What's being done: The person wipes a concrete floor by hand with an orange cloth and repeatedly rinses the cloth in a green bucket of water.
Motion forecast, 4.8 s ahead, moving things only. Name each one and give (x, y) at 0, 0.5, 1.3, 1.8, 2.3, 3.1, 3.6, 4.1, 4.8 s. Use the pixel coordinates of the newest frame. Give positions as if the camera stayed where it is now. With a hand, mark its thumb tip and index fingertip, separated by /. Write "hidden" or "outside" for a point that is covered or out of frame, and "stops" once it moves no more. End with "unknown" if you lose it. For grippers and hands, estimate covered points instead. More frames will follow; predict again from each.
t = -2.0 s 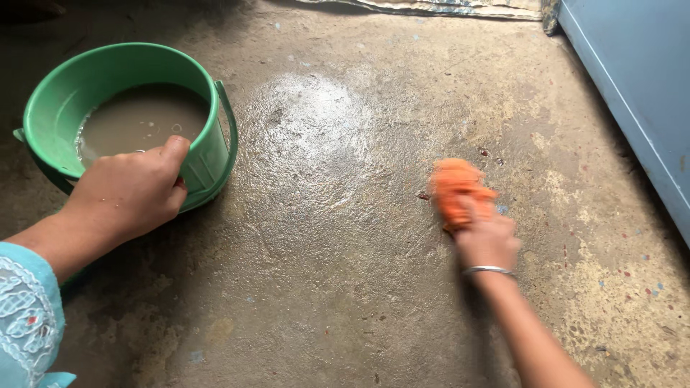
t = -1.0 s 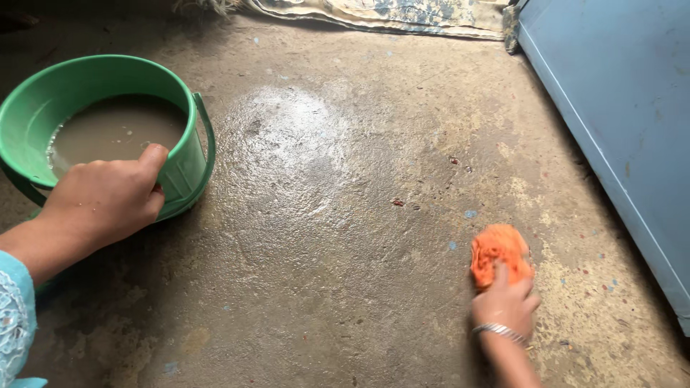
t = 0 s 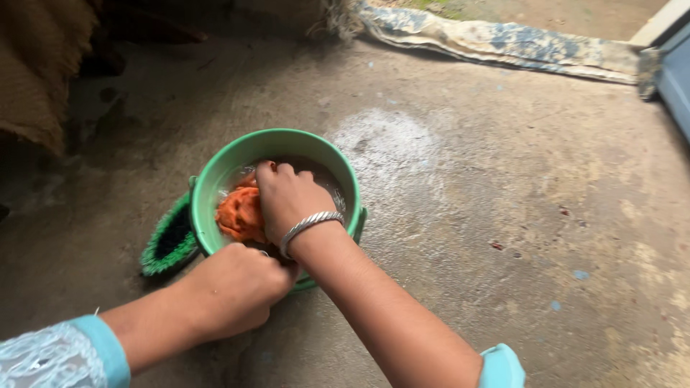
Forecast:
orange cloth: (243, 211) (264, 225) (293, 245) (284, 209) (282, 212) (279, 215) (291, 202) (299, 218) (291, 203)
green bucket: (276, 207) (277, 209) (290, 200) (290, 203) (297, 207) (301, 205) (297, 204) (300, 205) (293, 202)
left hand: (262, 290)/(283, 272) (262, 218)/(276, 198) (332, 240)/(342, 223) (288, 189)/(303, 181) (288, 225)/(299, 211) (273, 206)/(298, 199) (270, 161)/(301, 164) (290, 218)/(302, 215) (270, 166)/(308, 167)
right hand: (276, 212)/(269, 177) (300, 237)/(292, 222) (350, 177)/(347, 152) stops

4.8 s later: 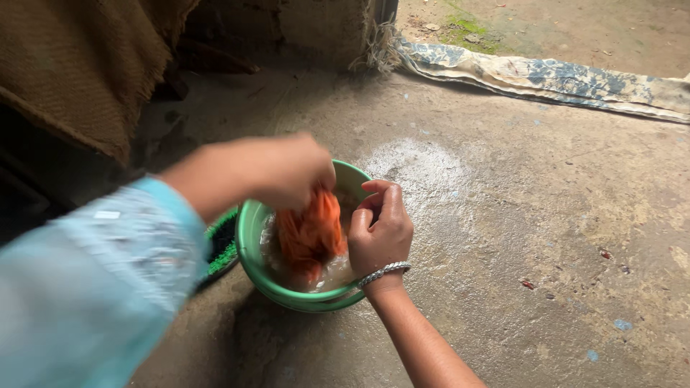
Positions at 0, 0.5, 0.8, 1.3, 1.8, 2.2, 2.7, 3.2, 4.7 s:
orange cloth: (309, 233) (316, 256) (311, 224) (317, 262) (319, 222) (333, 253) (302, 229) hidden (322, 249)
left hand: (291, 197)/(328, 198) (298, 245)/(315, 244) (285, 182)/(321, 183) (310, 244)/(324, 243) (318, 267)/(341, 251) (326, 254)/(341, 252) (290, 202)/(330, 198) (303, 247)/(315, 240) (317, 225)/(327, 215)

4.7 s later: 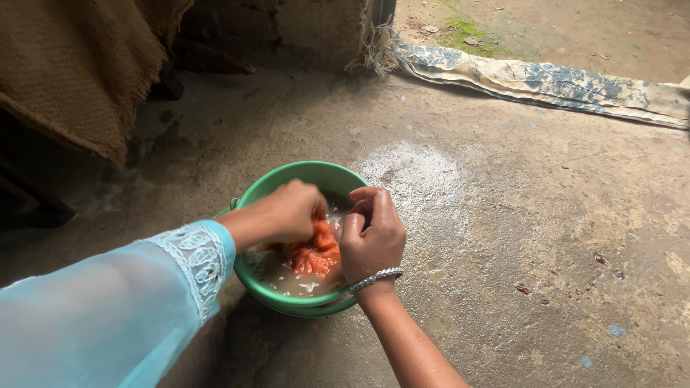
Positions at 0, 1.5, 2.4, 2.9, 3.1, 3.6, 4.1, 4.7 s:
orange cloth: (315, 250) (313, 249) (312, 240) (308, 187) (314, 181) (314, 188) (316, 210) (305, 199)
left hand: (309, 226)/(320, 216) (302, 234)/(317, 228) (313, 217)/(321, 203) (304, 138)/(313, 142) (293, 120)/(299, 124) (264, 130)/(287, 122) (269, 152)/(295, 185) (304, 180)/(334, 193)
right hand: (362, 215)/(356, 199) (360, 213)/(357, 197) (356, 214)/(353, 202) (291, 241)/(335, 152) (311, 230)/(319, 178) (375, 187)/(322, 191) (356, 187)/(340, 180) (267, 197)/(304, 184)

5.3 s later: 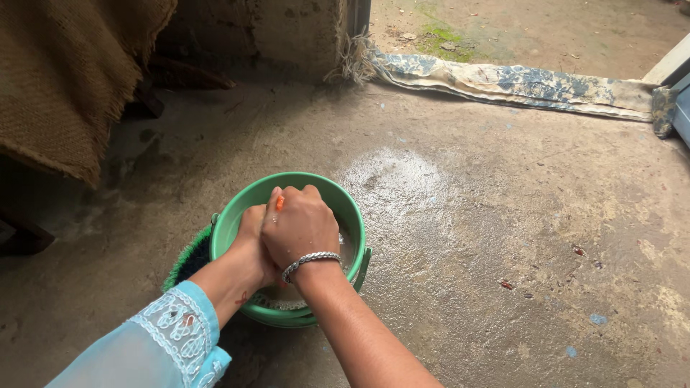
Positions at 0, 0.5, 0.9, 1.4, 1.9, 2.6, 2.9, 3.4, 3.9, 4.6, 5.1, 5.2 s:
orange cloth: (280, 207) (274, 223) (272, 242) (270, 227) (267, 208) (277, 231) (279, 224) (257, 206) (276, 192) (269, 223) (265, 243) (258, 244)
left hand: (277, 199)/(294, 214) (263, 193)/(289, 207) (269, 191)/(287, 214) (278, 206)/(290, 224) (269, 184)/(294, 197) (266, 182)/(290, 192) (265, 182)/(292, 196) (296, 196)/(307, 204) (270, 195)/(303, 206) (285, 208)/(297, 227) (266, 194)/(285, 212) (253, 192)/(279, 220)
right hand: (276, 191)/(283, 210) (272, 196)/(287, 207) (276, 247)/(290, 233) (291, 252)/(299, 246) (305, 168)/(291, 162) (291, 193)/(288, 193) (299, 204)/(300, 191) (239, 195)/(265, 195) (270, 186)/(277, 196) (289, 268)/(292, 262) (277, 195)/(284, 202) (270, 215)/(284, 207)

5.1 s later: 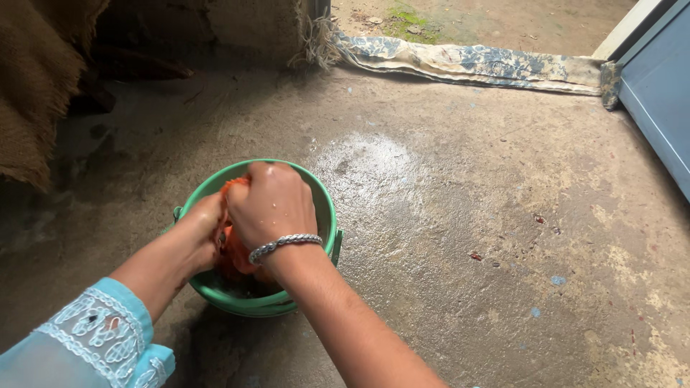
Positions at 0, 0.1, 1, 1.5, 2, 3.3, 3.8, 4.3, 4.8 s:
orange cloth: (235, 235) (227, 237) (225, 225) (236, 260) (239, 236) (238, 193) (232, 194) (236, 190) (229, 247)
left hand: (234, 185)/(256, 203) (219, 184)/(250, 211) (217, 178)/(246, 207) (235, 193)/(243, 211) (232, 187)/(262, 205) (270, 212)/(285, 200) (227, 189)/(260, 193) (235, 199)/(257, 204) (245, 215)/(256, 215)
right hand: (242, 185)/(251, 191) (237, 206)/(251, 197) (223, 216)/(253, 207) (246, 264)/(251, 255) (255, 208)/(250, 197) (186, 209)/(225, 177) (212, 190)/(234, 199) (230, 184)/(240, 196) (244, 217)/(260, 211)

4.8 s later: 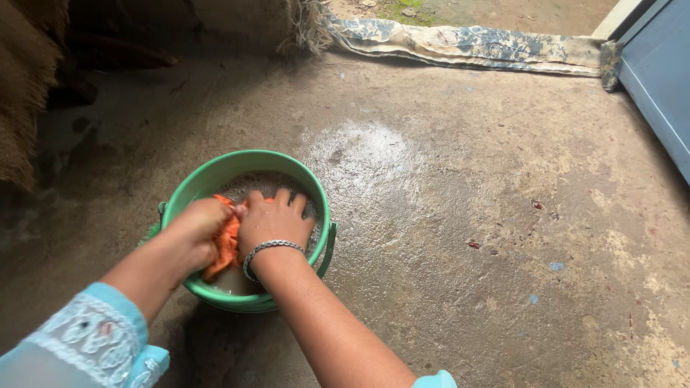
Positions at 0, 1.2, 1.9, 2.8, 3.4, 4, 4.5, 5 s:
orange cloth: (225, 239) (229, 259) (224, 254) (235, 241) hidden hidden (205, 271) (231, 238)
left hand: (241, 207)/(252, 206) (261, 234)/(252, 246) (238, 202)/(247, 222) (247, 199)/(263, 219) (241, 229)/(243, 233) (244, 230)/(247, 240) (251, 225)/(250, 237) (221, 186)/(241, 204)
right hand: (239, 208)/(255, 202) (260, 241)/(267, 229) (242, 222)/(256, 219) (248, 216)/(270, 203) (245, 240)/(254, 230) (232, 261)/(256, 240) (238, 258)/(256, 244) (218, 219)/(272, 203)

